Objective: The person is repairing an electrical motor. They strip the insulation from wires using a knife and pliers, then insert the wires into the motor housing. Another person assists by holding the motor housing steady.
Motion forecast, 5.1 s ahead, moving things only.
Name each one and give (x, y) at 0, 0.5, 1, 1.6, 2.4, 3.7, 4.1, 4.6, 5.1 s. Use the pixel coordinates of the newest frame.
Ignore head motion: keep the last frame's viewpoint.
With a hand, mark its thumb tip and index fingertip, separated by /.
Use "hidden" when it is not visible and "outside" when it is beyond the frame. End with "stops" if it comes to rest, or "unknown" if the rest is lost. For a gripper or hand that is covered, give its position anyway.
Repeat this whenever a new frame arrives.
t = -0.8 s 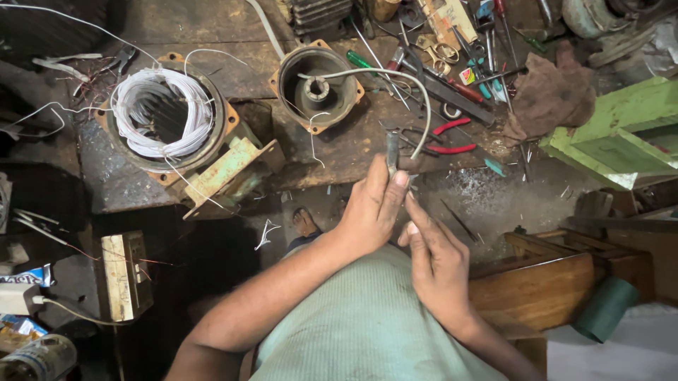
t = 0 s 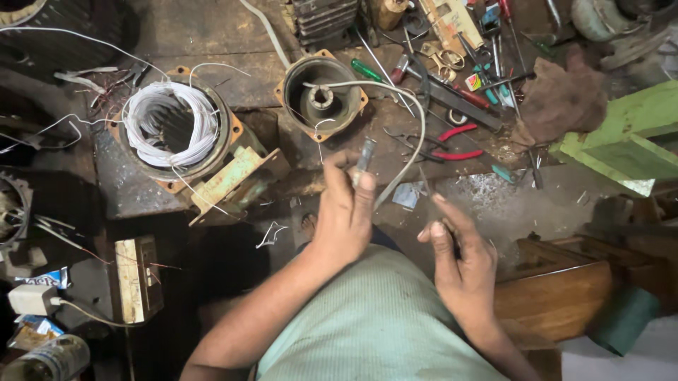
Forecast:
grey electrical cable: (422, 119) (422, 110) (415, 93) (415, 159) (411, 103) (416, 107) (406, 112) (409, 103) (409, 105)
knife with green handle: (440, 210) (439, 177) (420, 145) (388, 131) (394, 179) (379, 190) (419, 213) (400, 184) (402, 179)
left hand: (370, 176)/(362, 159) (387, 199)/(377, 191) (375, 170)/(371, 167) (380, 181)/(375, 181) (335, 174)/(337, 160) (348, 172)/(345, 177) (375, 182)/(352, 177) (376, 167)/(359, 180) (392, 171)/(371, 174)
right hand: (432, 226)/(440, 196) (398, 181)/(405, 168) (392, 159)/(385, 155) (345, 151)/(349, 157) (396, 187)/(376, 166) (373, 195)/(360, 178) (398, 192)/(376, 181) (406, 180)/(386, 163) (413, 185)/(394, 166)

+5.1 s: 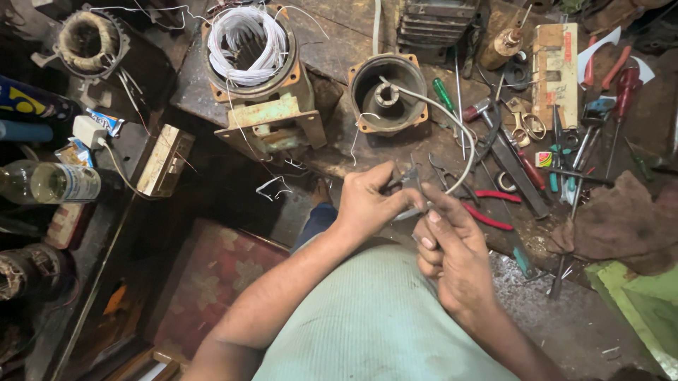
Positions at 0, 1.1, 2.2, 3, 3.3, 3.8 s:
grey electrical cable: (471, 143) (458, 155) (462, 155) (448, 159) (446, 165) (442, 165)
knife with green handle: (427, 206) (539, 295) (476, 251) (493, 285) (447, 296) (431, 292)
left hand: (422, 194)/(402, 186) (407, 193)/(389, 188) (398, 222)/(398, 180) (365, 222)/(357, 203) (365, 246)/(366, 244) (363, 254)/(366, 254)
right hand: (433, 217)/(427, 191) (609, 275)/(620, 237) (476, 253)/(471, 238) (478, 284)/(472, 257) (437, 302)/(426, 274) (422, 303)/(408, 274)

